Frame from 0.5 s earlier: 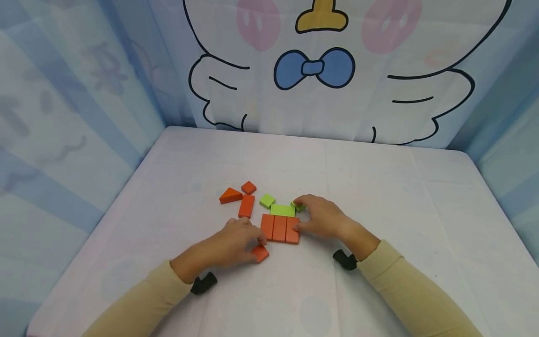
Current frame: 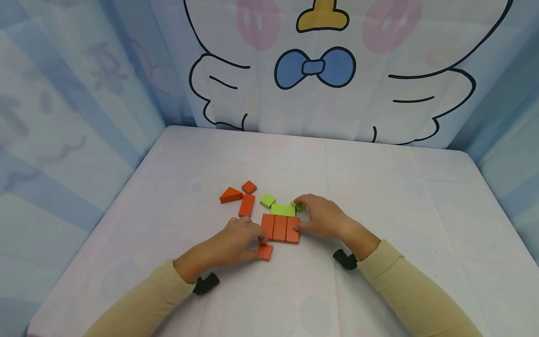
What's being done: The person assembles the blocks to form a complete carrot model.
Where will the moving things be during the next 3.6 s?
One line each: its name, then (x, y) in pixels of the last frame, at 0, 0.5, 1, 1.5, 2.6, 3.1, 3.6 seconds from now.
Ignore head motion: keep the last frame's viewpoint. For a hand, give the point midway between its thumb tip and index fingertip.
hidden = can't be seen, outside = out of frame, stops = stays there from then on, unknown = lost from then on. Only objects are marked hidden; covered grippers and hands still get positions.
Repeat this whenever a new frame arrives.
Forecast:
left hand: (266, 250) (276, 242) (270, 239) (274, 237) (262, 195) (252, 184) (257, 182)

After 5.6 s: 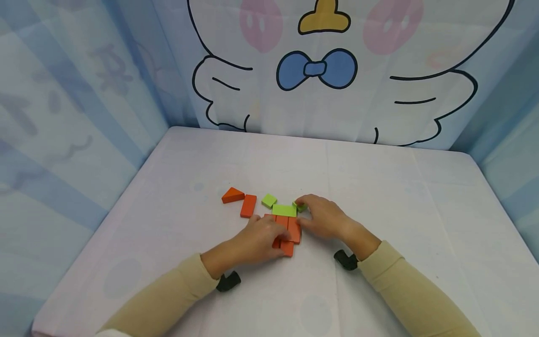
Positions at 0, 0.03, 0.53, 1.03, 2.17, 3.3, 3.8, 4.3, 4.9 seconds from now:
left hand: (289, 246) (289, 246) (278, 244) (274, 242) (272, 238) (287, 240) (279, 241) (277, 241) (266, 222)

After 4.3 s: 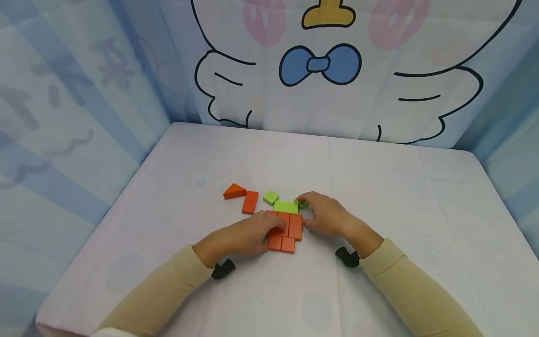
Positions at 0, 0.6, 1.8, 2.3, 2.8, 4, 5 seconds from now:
orange rectangular block: (250, 202) (250, 202) (252, 201) (248, 200) (256, 211) (279, 255) (280, 258)
left hand: (279, 237) (268, 219) (254, 203) (250, 202) (255, 211) (277, 253) (281, 250)

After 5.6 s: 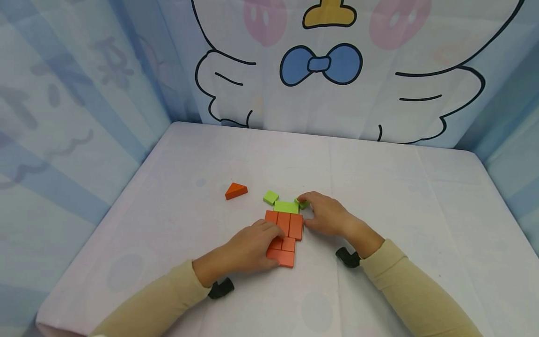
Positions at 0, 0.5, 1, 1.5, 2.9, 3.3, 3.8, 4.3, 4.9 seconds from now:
orange triangular block: (236, 191) (236, 191) (236, 191) (237, 191) (236, 196) (246, 208) (246, 209) (242, 213) (241, 214)
left hand: (283, 249) (283, 248) (275, 230) (247, 194) (242, 197) (244, 203) (248, 205) (247, 213) (244, 213)

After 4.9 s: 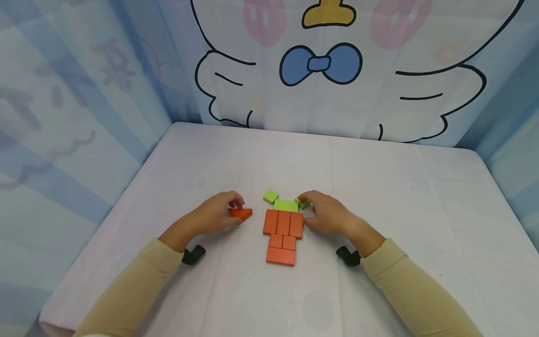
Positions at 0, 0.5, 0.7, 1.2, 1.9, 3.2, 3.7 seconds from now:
orange triangular block: (241, 214) (247, 220) (256, 228) (277, 251) (282, 270) stops
left hand: (245, 214) (251, 220) (259, 228) (278, 252) (283, 271) (284, 265) (268, 202)

